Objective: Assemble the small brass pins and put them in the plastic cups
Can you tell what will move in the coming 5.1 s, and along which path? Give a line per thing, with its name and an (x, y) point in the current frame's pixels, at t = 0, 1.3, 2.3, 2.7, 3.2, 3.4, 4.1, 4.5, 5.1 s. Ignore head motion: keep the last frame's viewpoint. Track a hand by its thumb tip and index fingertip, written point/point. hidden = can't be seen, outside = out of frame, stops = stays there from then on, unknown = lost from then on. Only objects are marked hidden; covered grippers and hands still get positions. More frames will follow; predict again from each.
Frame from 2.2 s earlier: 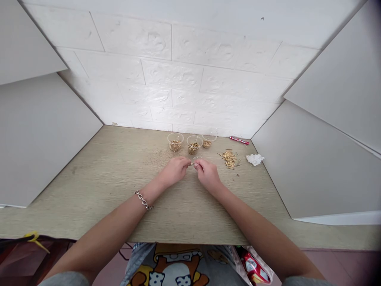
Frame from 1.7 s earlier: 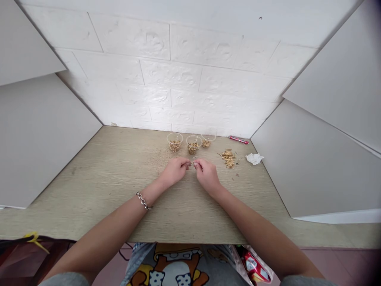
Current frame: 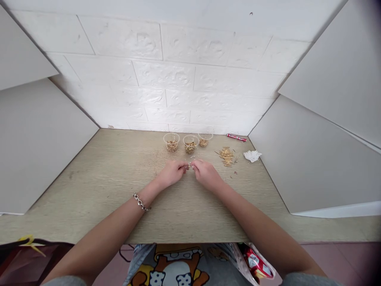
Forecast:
small brass pin assembly: (189, 164) (188, 162) (194, 159) (197, 158) (194, 158) (194, 158) (193, 162) (196, 157) (194, 158)
left hand: (185, 168)/(189, 173) (185, 163)/(186, 169) (188, 159)/(190, 164) (189, 160)/(192, 165) (189, 160)/(192, 166) (188, 160)/(191, 165) (192, 165)/(194, 169) (190, 163)/(192, 166) (188, 162)/(191, 165)
right hand: (194, 167)/(190, 169) (191, 165)/(189, 162) (199, 159)/(198, 159) (202, 154)/(204, 161) (199, 157)/(201, 162) (200, 155)/(201, 161) (195, 156)/(197, 164) (200, 154)/(204, 162) (198, 155)/(199, 163)

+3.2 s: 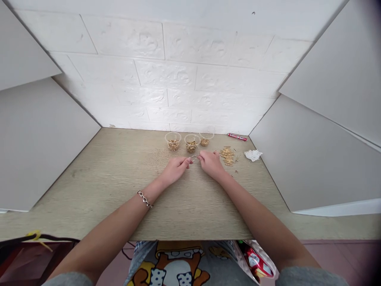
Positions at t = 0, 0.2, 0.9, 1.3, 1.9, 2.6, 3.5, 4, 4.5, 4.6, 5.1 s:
small brass pin assembly: (196, 157) (196, 158) (195, 161) (198, 156) (196, 157) (218, 151) hidden hidden hidden hidden hidden
small brass pin: hidden hidden hidden hidden hidden hidden hidden hidden (175, 125) (178, 120) (176, 144)
left hand: (191, 160)/(194, 165) (191, 159)/(193, 164) (194, 164)/(196, 168) (192, 162)/(194, 165) (190, 161)/(193, 164) (193, 165)/(196, 167) (192, 166)/(196, 167) (194, 170)/(199, 171) (191, 160)/(196, 168) (189, 157)/(195, 164) (176, 146)/(181, 147)
right hand: (200, 157)/(202, 162) (202, 155)/(203, 160) (197, 155)/(199, 163) (202, 153)/(206, 161) (200, 155)/(201, 162) (221, 151)/(219, 151) (185, 130)/(185, 126) (174, 143)/(172, 138) (173, 125)/(173, 128) (178, 120)/(177, 121) (181, 142)/(179, 145)

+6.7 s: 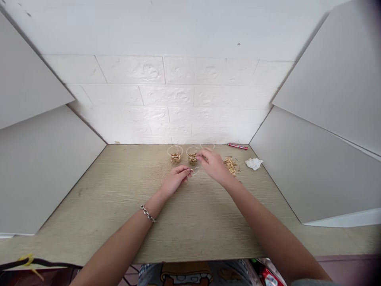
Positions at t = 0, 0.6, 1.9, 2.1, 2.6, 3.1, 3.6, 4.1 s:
small brass sleeve: (197, 156) (194, 170) stops
right hand: (199, 157)/(195, 158) (197, 171)/(194, 171) (196, 172)/(193, 174) (197, 172)/(193, 174) (200, 170)/(198, 170) (197, 174)/(195, 176) (198, 173)/(196, 176) (199, 171)/(196, 171)

